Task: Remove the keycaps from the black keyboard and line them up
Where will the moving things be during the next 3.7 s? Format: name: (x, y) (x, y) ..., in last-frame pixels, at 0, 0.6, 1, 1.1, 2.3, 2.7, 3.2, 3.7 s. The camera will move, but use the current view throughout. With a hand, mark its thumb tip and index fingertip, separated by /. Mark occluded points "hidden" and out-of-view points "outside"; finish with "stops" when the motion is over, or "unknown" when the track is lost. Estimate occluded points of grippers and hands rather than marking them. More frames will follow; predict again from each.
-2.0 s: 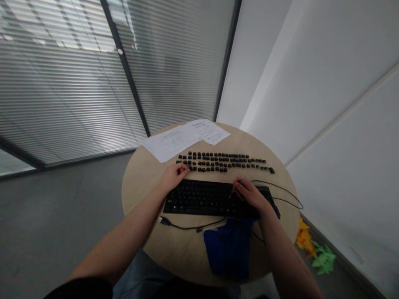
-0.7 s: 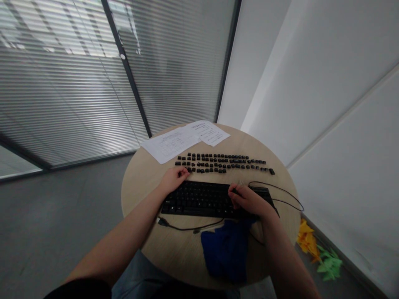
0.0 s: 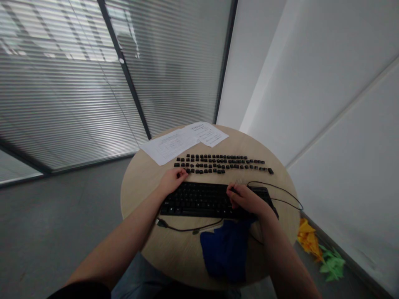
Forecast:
left hand: (187, 175)/(186, 177) (187, 174)/(186, 177) (187, 174)/(186, 177) (187, 174)/(186, 177) (187, 175)/(186, 177) (187, 175)/(186, 177) (187, 175)/(186, 177) (216, 190)/(217, 185)
right hand: (227, 193)/(228, 196) (227, 191)/(229, 195) (227, 195)/(228, 199) (227, 196)/(228, 199) (227, 189)/(229, 193) (227, 191)/(230, 193) (237, 182)/(240, 188) (232, 184)/(235, 190)

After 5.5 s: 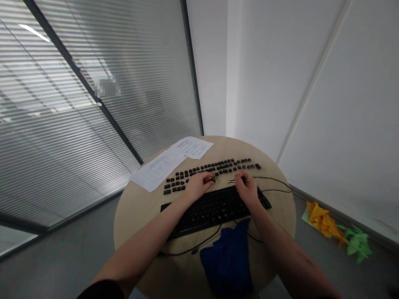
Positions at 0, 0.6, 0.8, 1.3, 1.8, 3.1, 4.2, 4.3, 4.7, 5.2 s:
wire keycap puller: (239, 179) (242, 177) (242, 178) (238, 177) (233, 181) (259, 190) (238, 194) (238, 194) (238, 199) (239, 198)
small black keycap: (213, 179) (223, 180) (222, 180) (218, 179) stops
left hand: (213, 183)/(214, 178) (222, 184)/(222, 182) (222, 184)/(221, 182) (176, 179)/(177, 180) (160, 183)/(168, 189) (162, 182)/(170, 188) (179, 190)/(179, 193) (183, 193)/(183, 194) stops
right hand: (237, 174)/(237, 180) (241, 173)/(240, 180) (240, 174)/(240, 180) (235, 175)/(228, 174) (228, 182)/(226, 180) (264, 175)/(254, 185) (231, 193)/(233, 195) (231, 195)/(232, 196) (232, 202)/(233, 201) (236, 198)/(236, 198)

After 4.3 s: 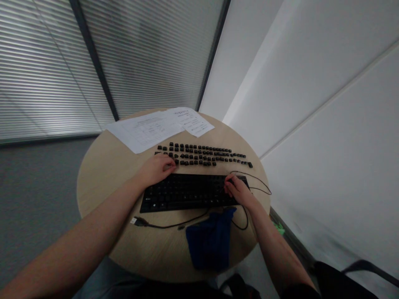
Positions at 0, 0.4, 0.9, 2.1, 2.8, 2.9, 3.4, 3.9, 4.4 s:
wire keycap puller: (232, 184) (230, 189) (231, 188) (232, 190) (238, 186) (243, 189) (226, 190) stops
left hand: (176, 167)/(174, 168) (175, 169)/(175, 170) (175, 169)/(175, 171) (185, 180)/(183, 182) stops
right hand: (225, 184)/(225, 185) (224, 190)/(224, 189) (229, 187)/(228, 187) (230, 188)/(229, 188) (243, 181)/(239, 183) (247, 181)/(239, 187) (221, 193)/(216, 191) (221, 194)/(217, 191) (220, 192)/(214, 188)

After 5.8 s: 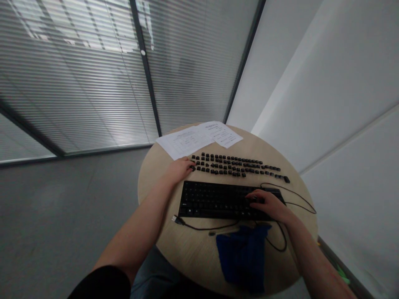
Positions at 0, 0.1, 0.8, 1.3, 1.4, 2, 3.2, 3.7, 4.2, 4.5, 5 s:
wire keycap puller: (256, 199) (256, 199) (258, 199) (267, 190) (272, 188) (273, 181) (292, 183) (300, 205) (291, 203) (287, 203) (292, 211)
long black keycap: hidden hidden (250, 198) (261, 190) (267, 188) (262, 180) (250, 172) stops
left hand: (191, 169)/(195, 166) (191, 169)/(194, 167) (225, 198)/(225, 190) (233, 218)/(239, 198) (232, 217)/(239, 198) (230, 218)/(238, 198) stops
right hand: (251, 204)/(246, 198) (251, 204)/(246, 198) (252, 203)/(247, 198) (259, 192)/(256, 185) (263, 191)/(260, 183) (263, 184)/(259, 180) (298, 169)/(284, 168) (292, 202)/(288, 200) (285, 196)/(282, 199) (282, 197)/(279, 201) (291, 204)/(285, 206)

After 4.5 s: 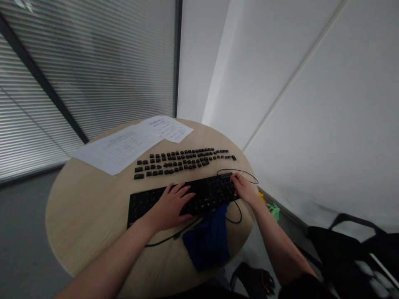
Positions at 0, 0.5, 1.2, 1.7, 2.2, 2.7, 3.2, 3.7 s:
wire keycap puller: (237, 181) (241, 187) (222, 194) (204, 202) (212, 192) (207, 202) hidden hidden
small black keycap: hidden hidden (213, 191) (195, 197) (194, 196) (199, 201) (215, 163) (212, 163)
left hand: (191, 217)/(195, 195) (191, 216)/(195, 195) (196, 206)/(197, 193) (192, 201)/(194, 196) (192, 199)/(193, 194) (195, 205)/(197, 199) (191, 198)/(192, 194) (189, 201)/(189, 202)
right hand: (232, 178)/(231, 181) (239, 181)/(236, 184) (226, 192)/(223, 193) (208, 203)/(203, 207) (216, 192)/(208, 193) (204, 205)/(198, 200) (218, 164)/(218, 163) (215, 165)/(215, 164)

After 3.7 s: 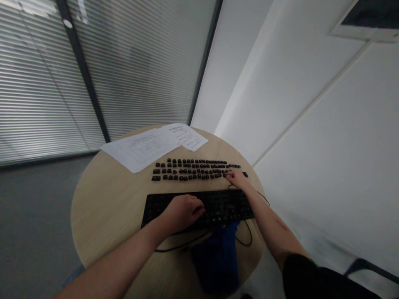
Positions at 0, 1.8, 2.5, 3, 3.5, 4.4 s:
wire keycap puller: hidden hidden (254, 202) hidden hidden (221, 206)

